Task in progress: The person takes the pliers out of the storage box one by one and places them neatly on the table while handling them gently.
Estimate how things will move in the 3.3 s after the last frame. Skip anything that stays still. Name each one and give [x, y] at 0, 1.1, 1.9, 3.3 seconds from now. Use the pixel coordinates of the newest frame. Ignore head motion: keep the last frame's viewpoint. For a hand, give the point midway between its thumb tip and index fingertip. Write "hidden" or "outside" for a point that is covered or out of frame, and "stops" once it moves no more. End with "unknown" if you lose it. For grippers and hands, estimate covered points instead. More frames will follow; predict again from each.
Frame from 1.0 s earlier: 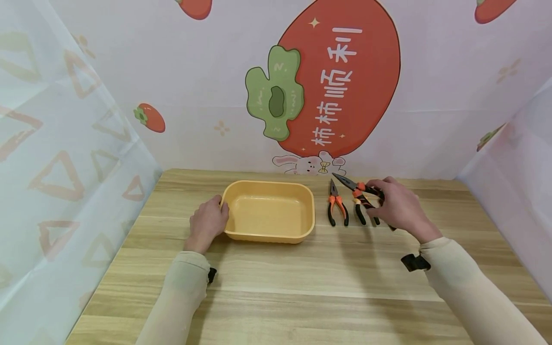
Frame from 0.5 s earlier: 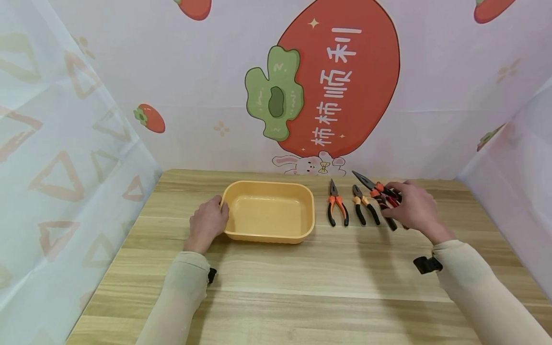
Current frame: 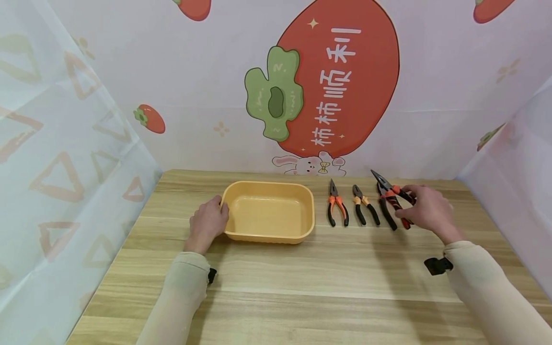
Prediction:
large needle-nose pliers with black and orange handles: [393, 192] [416, 195] [418, 202] [420, 206]
right hand: [397, 202] [419, 204] [421, 211] [422, 215]

